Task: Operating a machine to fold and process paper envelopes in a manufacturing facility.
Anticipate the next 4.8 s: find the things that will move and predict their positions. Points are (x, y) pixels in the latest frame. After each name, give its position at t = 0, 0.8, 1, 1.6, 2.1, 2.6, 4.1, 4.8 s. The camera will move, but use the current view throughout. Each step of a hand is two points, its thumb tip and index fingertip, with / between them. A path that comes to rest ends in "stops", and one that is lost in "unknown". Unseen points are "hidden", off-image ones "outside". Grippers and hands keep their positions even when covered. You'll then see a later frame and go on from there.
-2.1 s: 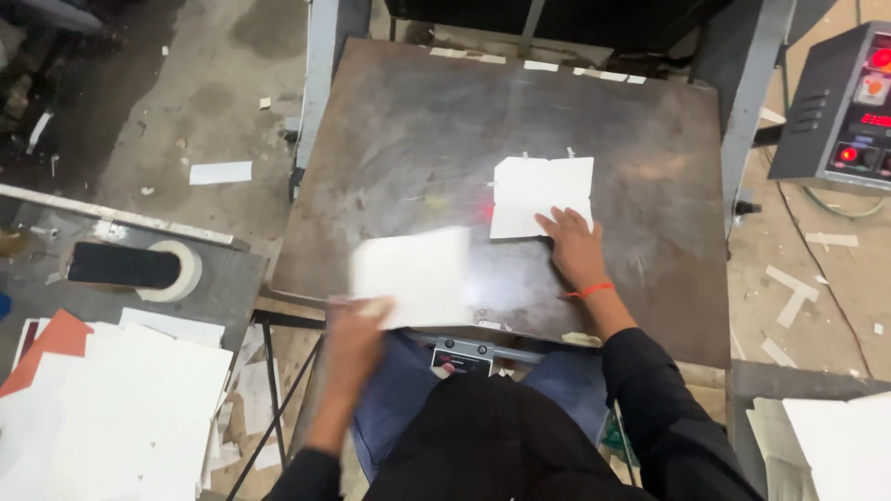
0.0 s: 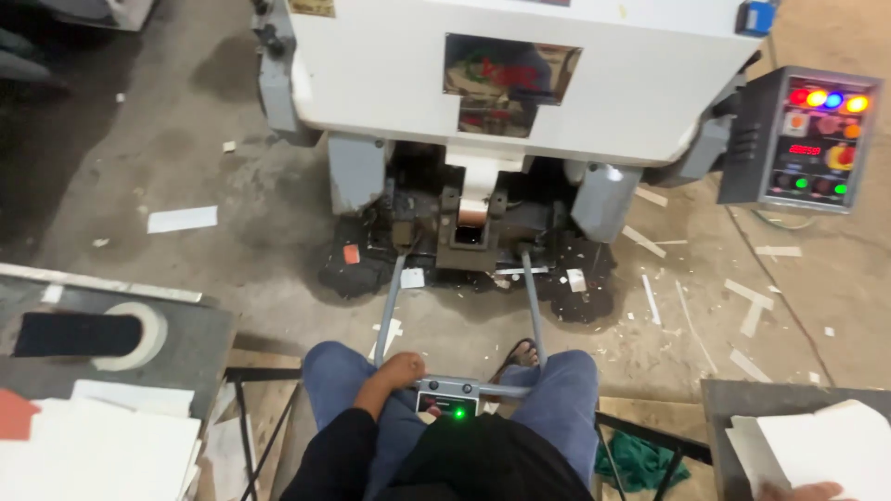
white die-cut paper sheet: hidden (523, 154) (513, 199) (239, 346) (106, 466) (117, 454) stops
white die-cut paper sheet: hidden (860, 392) (675, 252) (505, 209) (486, 217) (518, 108) (518, 108) (445, 300)
white die-cut paper sheet: hidden hidden (807, 428) (807, 428) (807, 428) (807, 428) hidden (513, 216)
left hand: (430, 373)/(427, 372) (498, 329)/(505, 335) (522, 264)/(524, 256) (222, 418)/(218, 387) (181, 487)/(152, 486) (401, 342)/(393, 332) (510, 334)/(516, 327) (386, 354)/(396, 334)

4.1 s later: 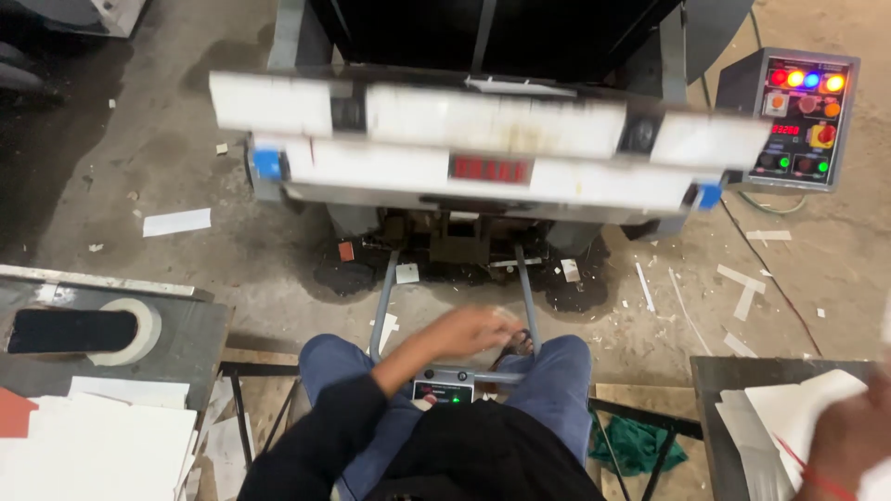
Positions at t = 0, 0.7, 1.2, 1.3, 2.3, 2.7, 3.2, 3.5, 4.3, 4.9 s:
white die-cut paper sheet: (521, 88) (436, 303) (96, 470) (99, 466) (135, 428) (135, 428) (135, 428) (135, 428) (135, 428) hidden
white die-cut paper sheet: hidden (504, 218) (494, 214) (493, 214) hidden hidden hidden hidden (438, 307) (88, 475)
white die-cut paper sheet: hidden (802, 422) (802, 422) (802, 422) (802, 422) (840, 426) (853, 454) (845, 420) (501, 212) (496, 209)
left hand: (504, 337)/(510, 329) (381, 359)/(391, 339) outside outside (433, 367)/(431, 356) (420, 340)/(417, 343) (422, 350)/(421, 348) (462, 337)/(470, 337) (400, 361)/(422, 342) outside

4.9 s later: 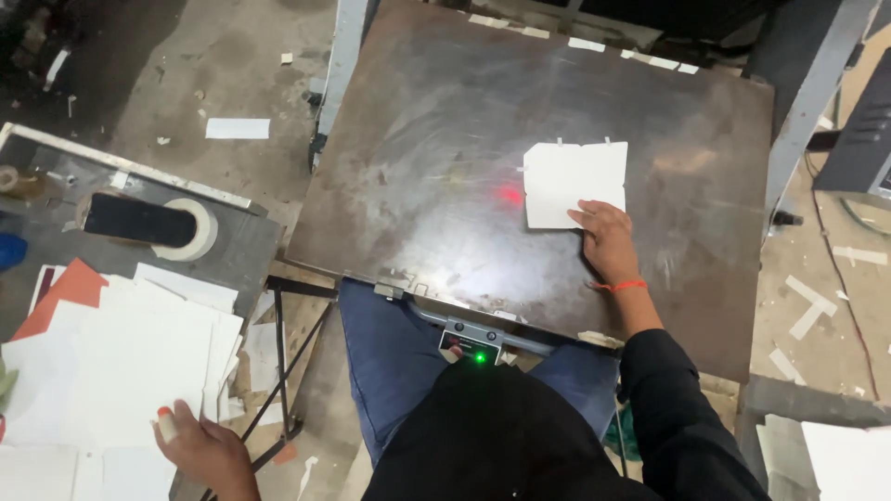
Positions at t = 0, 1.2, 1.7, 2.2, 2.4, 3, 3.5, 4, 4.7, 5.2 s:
white die-cut paper sheet: (146, 373) (164, 353) (164, 353) (164, 353) (164, 353) (164, 353) hidden hidden hidden hidden
white die-cut paper sheet: (575, 185) hidden hidden (636, 49) (636, 49) (451, 261) (154, 364) (162, 366) stops
white die-cut paper sheet: (852, 462) (852, 462) outside outside (821, 274) (588, 179) (578, 185) (607, 138) hidden hidden
left hand: (198, 417)/(181, 408) (434, 300)/(430, 295) (442, 304)/(438, 299) (486, 317)/(493, 305) (570, 275)/(581, 269) (400, 307)/(410, 284) (192, 408)/(169, 401) (450, 318)/(453, 306) (473, 318)/(469, 315) (469, 318)/(466, 316)
right hand: (585, 228)/(571, 213) (752, 484)/(793, 491) unknown

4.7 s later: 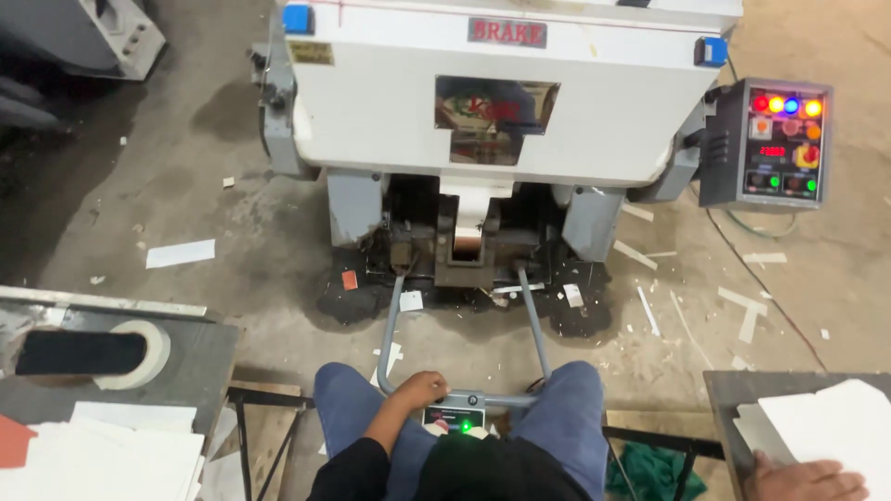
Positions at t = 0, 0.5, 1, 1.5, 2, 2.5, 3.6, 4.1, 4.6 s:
white die-cut paper sheet: hidden hidden (532, 120) (513, 234) (195, 396) outside (110, 480) stops
white die-cut paper sheet: (833, 429) (833, 432) (833, 435) (588, 256) (511, 228) (502, 238) hidden hidden (528, 138)
left hand: (448, 390)/(444, 388) (444, 391)/(441, 390) (449, 380)/(452, 373) (518, 318)/(503, 275) (178, 471)/(182, 447) outside (428, 376)/(425, 376) (432, 374)/(430, 373) (511, 376)/(517, 372)

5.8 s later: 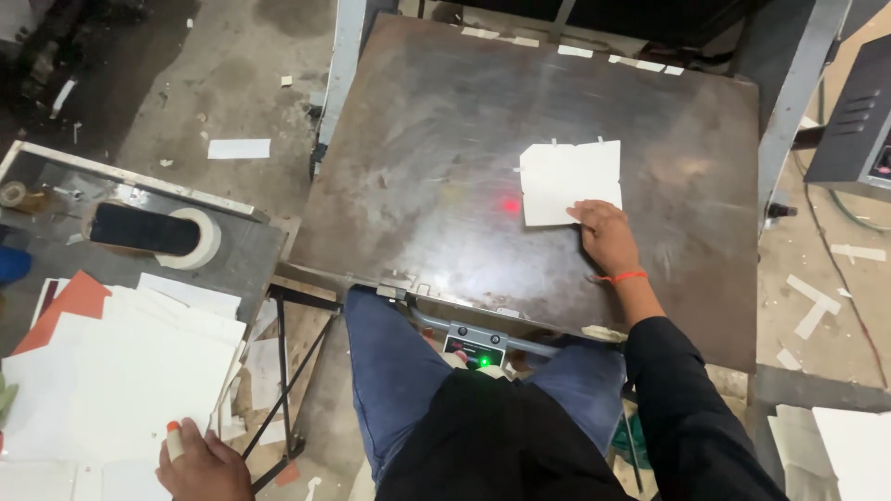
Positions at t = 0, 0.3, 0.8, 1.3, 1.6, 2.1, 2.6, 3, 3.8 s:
white die-cut paper sheet: (571, 182) (569, 187) (609, 71) hidden hidden hidden (609, 162) (535, 278) (415, 207)
white die-cut paper sheet: (856, 454) (856, 454) (856, 454) (856, 454) (856, 454) outside (742, 233) (576, 188) (567, 177)
left hand: (208, 441)/(191, 430) (229, 392)/(228, 387) (483, 341)/(476, 330) (474, 334)/(471, 329) (472, 340)/(467, 337) (473, 342)/(473, 336) (594, 236)/(598, 216) (480, 319)/(498, 301) (414, 301)/(419, 289)
right hand: (585, 221)/(569, 211) (562, 225)/(567, 202) (606, 151)/(613, 125) (809, 466)/(880, 496) (789, 465)/(824, 472) (841, 489)/(856, 470) (719, 300)/(721, 269) (581, 233)/(564, 215) (561, 220)/(562, 189)

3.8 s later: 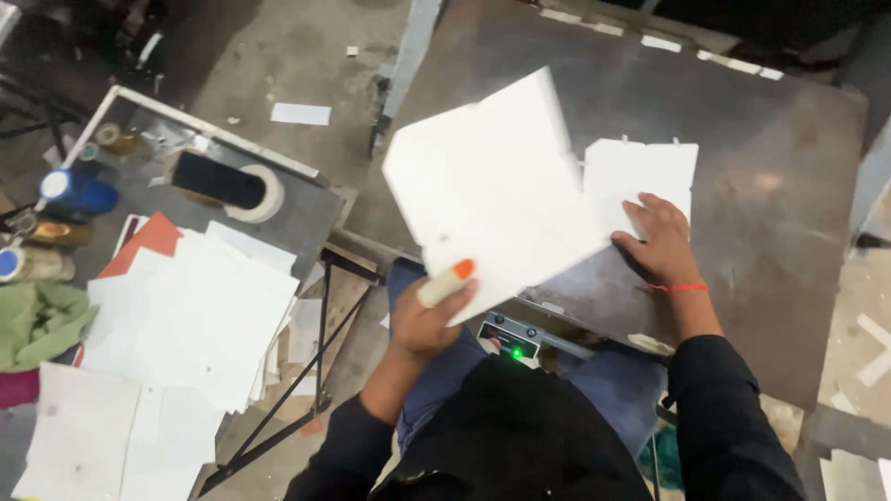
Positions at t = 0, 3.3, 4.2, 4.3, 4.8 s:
white die-cut paper sheet: (490, 195) (186, 317) (202, 317) stops
white die-cut paper sheet: (639, 191) (665, 193) (653, 217) (645, 273) (641, 310)
left hand: (464, 286)/(473, 276) (233, 374)/(227, 367) (622, 339)/(635, 281) (612, 392)/(634, 336) (583, 399)/(596, 387)

